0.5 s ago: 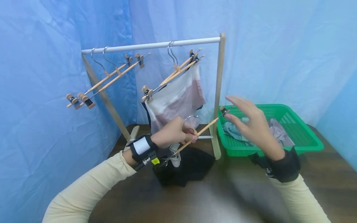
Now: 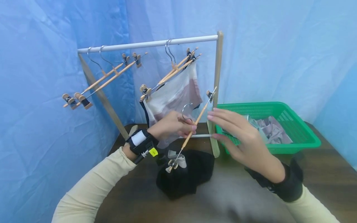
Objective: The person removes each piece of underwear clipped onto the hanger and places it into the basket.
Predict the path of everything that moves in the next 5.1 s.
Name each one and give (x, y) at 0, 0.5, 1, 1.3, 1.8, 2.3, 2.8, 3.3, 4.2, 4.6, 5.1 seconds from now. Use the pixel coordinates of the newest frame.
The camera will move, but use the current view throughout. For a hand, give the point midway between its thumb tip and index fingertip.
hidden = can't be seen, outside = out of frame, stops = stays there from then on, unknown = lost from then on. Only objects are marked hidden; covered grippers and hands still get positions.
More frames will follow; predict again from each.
wooden clip hanger: (194, 128) (197, 125) (202, 128) (202, 128) (205, 127) (205, 126) (205, 126) (205, 122) (194, 102) (175, 95) (158, 107)
black underwear with pale waistband: (185, 173) (191, 184) (193, 186) (193, 187) (194, 186) (195, 187) (195, 187) (192, 188) stops
left hand: (194, 128) (197, 122) (201, 125) (203, 125) (205, 124) (205, 124) (205, 124) (205, 120) (194, 106) (177, 106) (162, 113)
right hand: (209, 128) (188, 159) (190, 165) (193, 163) (194, 161) (192, 160) (191, 159) (193, 160) (191, 160) (190, 165) (188, 191)

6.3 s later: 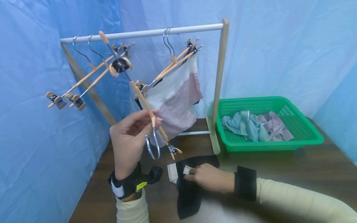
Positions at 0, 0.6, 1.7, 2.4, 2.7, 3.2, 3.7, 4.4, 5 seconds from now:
black underwear with pale waistband: (191, 188) (193, 182) (231, 118) (244, 118) (241, 125) (237, 130) (238, 135) (240, 136) (244, 134)
right hand: (188, 178) (190, 167) (235, 105) (246, 103) (240, 112) (233, 121) (234, 130) (236, 134) (231, 125)

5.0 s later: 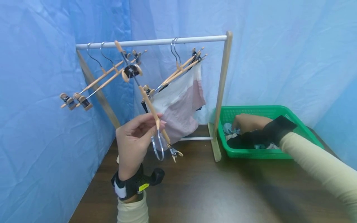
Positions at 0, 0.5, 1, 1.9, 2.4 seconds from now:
wooden clip hanger: (154, 113) (155, 114) (152, 114) (121, 92) (129, 98)
left hand: (160, 120) (160, 120) (157, 120) (124, 96) (129, 101)
right hand: (232, 131) (224, 98) (217, 88) stops

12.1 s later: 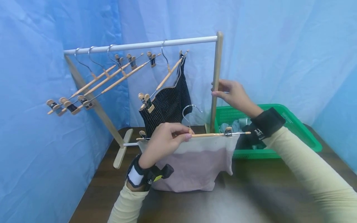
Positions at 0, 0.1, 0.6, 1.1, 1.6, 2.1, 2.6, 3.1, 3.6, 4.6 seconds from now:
pink and white underwear: (192, 163) (192, 164) (192, 163) (193, 162) (193, 162) (192, 160) (193, 162) (193, 162) (194, 162) (187, 179)
right hand: (210, 91) (213, 92) (223, 112) (222, 134) (221, 130) (220, 127) stops

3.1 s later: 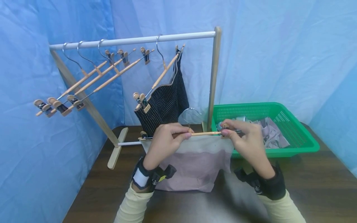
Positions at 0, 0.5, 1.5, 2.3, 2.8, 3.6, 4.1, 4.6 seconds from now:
wooden clip hanger: (191, 134) (191, 134) (192, 135) (195, 141) (200, 150) (204, 135) (207, 135) (207, 141)
pink and white underwear: (191, 163) (192, 163) (185, 181) (184, 183) (186, 185) (189, 188) (188, 198) (185, 204)
left hand: (190, 132) (189, 132) (191, 133) (194, 143) (199, 153) (205, 137) (207, 138) (209, 141)
right hand: (220, 126) (220, 127) (220, 127) (221, 129) (224, 128) (220, 146) (196, 178) (189, 188)

